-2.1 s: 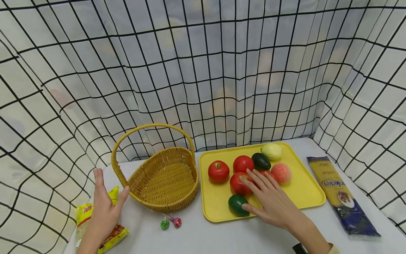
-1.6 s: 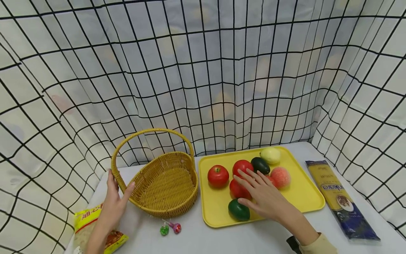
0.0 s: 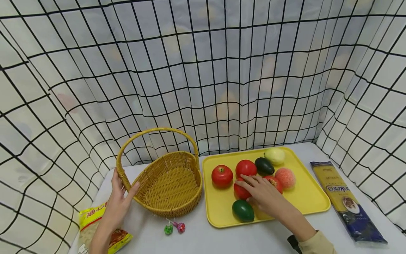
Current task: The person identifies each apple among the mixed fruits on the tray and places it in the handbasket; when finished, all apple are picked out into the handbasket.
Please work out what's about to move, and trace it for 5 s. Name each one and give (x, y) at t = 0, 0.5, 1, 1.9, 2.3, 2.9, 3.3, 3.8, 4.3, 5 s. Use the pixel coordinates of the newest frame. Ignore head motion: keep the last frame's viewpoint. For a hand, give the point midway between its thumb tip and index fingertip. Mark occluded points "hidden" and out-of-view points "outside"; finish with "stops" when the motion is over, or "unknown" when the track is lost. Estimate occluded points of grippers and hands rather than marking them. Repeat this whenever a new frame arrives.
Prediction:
red apple: (242, 190) (243, 191) (244, 193) (227, 180) (196, 176) (164, 188) (163, 190) (161, 192) (158, 194) (153, 198)
right hand: (233, 191) (233, 193) (232, 194) (214, 182) (184, 179) (152, 189) (151, 193) (149, 195) (146, 196) (141, 198)

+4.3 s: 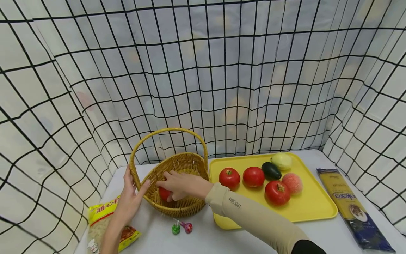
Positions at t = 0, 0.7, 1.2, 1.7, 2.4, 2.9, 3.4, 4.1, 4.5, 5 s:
red apple: (277, 193) (277, 193) (277, 193) (277, 193) (277, 193) (277, 193) (278, 195) (276, 195) (266, 188) (243, 178)
right hand: (155, 194) (150, 196) (153, 194) (183, 177) (249, 181) (260, 187) (263, 191) (262, 193) (251, 187) (228, 179)

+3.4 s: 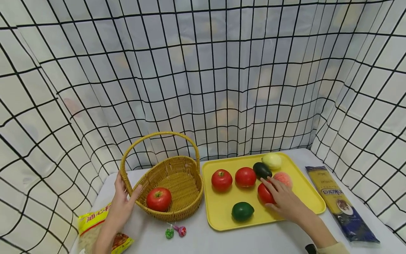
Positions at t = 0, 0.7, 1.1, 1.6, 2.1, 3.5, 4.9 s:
red apple: (268, 193) (265, 194) (256, 187) (233, 178) (201, 178) (163, 176) (164, 182)
right hand: (254, 191) (253, 193) (243, 187) (219, 180) (189, 178) (153, 178) (156, 181)

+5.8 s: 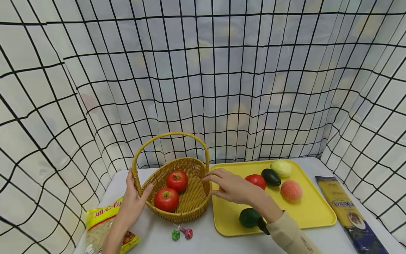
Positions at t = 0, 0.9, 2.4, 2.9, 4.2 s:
red apple: (231, 182) (228, 186) (225, 184) (220, 181) (190, 178)
right hand: (199, 186) (216, 183) (214, 184) (209, 181) (180, 178)

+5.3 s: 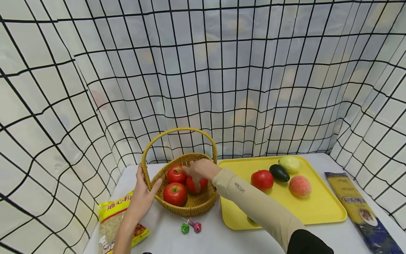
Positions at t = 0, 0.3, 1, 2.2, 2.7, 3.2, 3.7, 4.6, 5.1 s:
red apple: (262, 180) (262, 180) (262, 180) (263, 183) (268, 187) (258, 181) (227, 177) (186, 162) (190, 169)
right hand: (182, 179) (182, 180) (200, 177) (250, 184) (254, 187) (245, 181) (214, 177) (175, 159) (179, 164)

